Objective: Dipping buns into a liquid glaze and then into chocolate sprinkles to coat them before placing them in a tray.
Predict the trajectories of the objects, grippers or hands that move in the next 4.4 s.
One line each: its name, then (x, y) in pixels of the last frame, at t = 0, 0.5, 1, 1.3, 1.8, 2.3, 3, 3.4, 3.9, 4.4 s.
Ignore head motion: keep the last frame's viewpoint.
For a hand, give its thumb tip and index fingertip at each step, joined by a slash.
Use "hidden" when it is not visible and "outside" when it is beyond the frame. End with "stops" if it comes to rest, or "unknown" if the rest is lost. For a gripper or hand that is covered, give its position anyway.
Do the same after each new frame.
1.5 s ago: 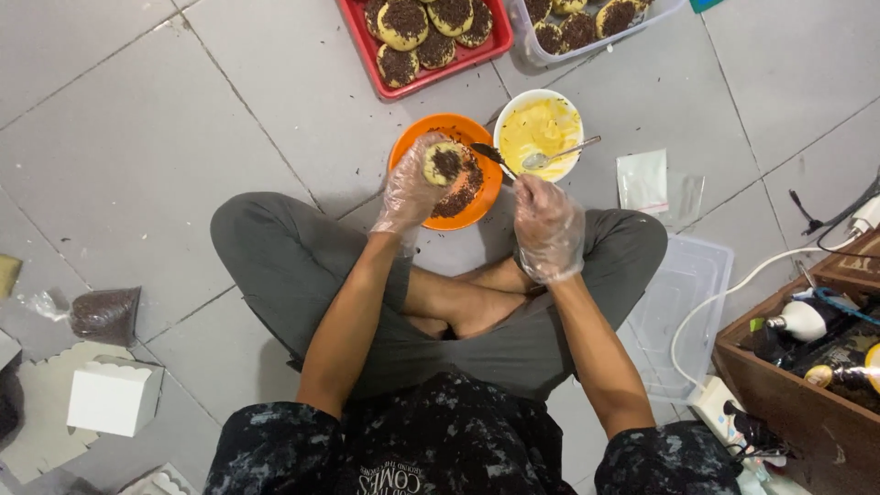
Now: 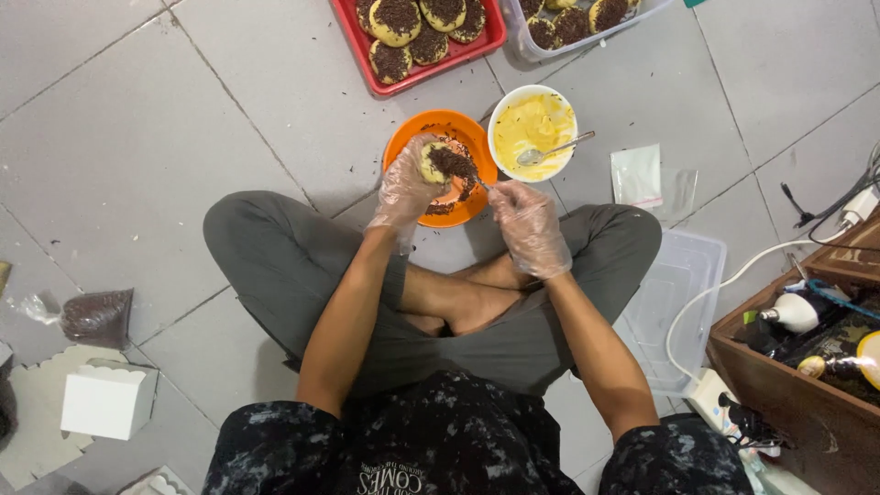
metal sprinkle spoon: (476, 179) (478, 180) (481, 173) (481, 178) (479, 183) (492, 167) (496, 174) (454, 210) (481, 174) (484, 170)
left hand: (448, 189)/(438, 140) (458, 195)/(449, 145) (460, 200)/(450, 144) (462, 195)/(446, 141) (466, 195)/(445, 145) (461, 196)/(444, 142) (462, 198)/(449, 144) (439, 178)/(427, 134) (441, 177)/(424, 133) (447, 183)/(429, 130)
right hand: (487, 193)/(484, 192) (492, 189)/(495, 180) (494, 188)/(495, 183) (491, 189)/(491, 187) (494, 191)/(500, 200) (503, 184)/(507, 180) (506, 191)/(506, 189) (465, 218)/(460, 215) (494, 193)/(495, 187) (495, 190)/(498, 183)

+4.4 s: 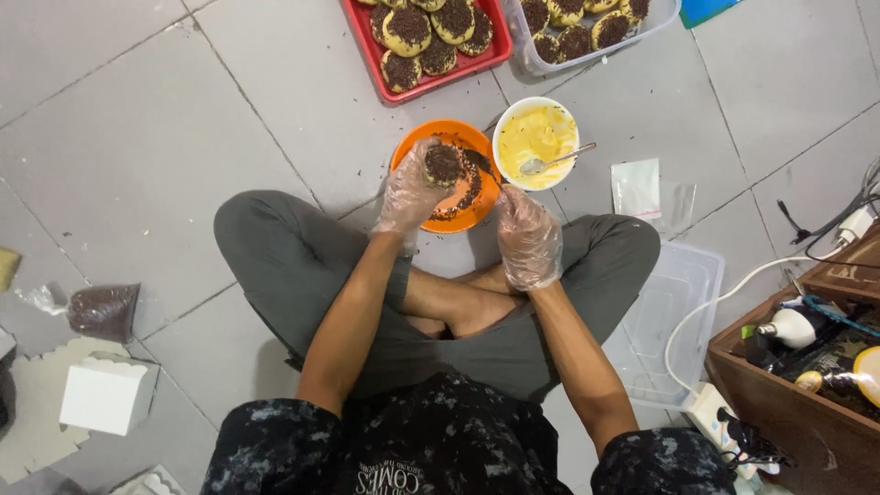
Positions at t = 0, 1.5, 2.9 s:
round bun with chocolate sprinkles: (443, 164) (474, 174) outside
left hand: (455, 188)/(439, 137) (465, 193)/(472, 142) (489, 153)/(464, 111)
right hand: (503, 196)/(505, 189) (452, 187)/(487, 124) outside

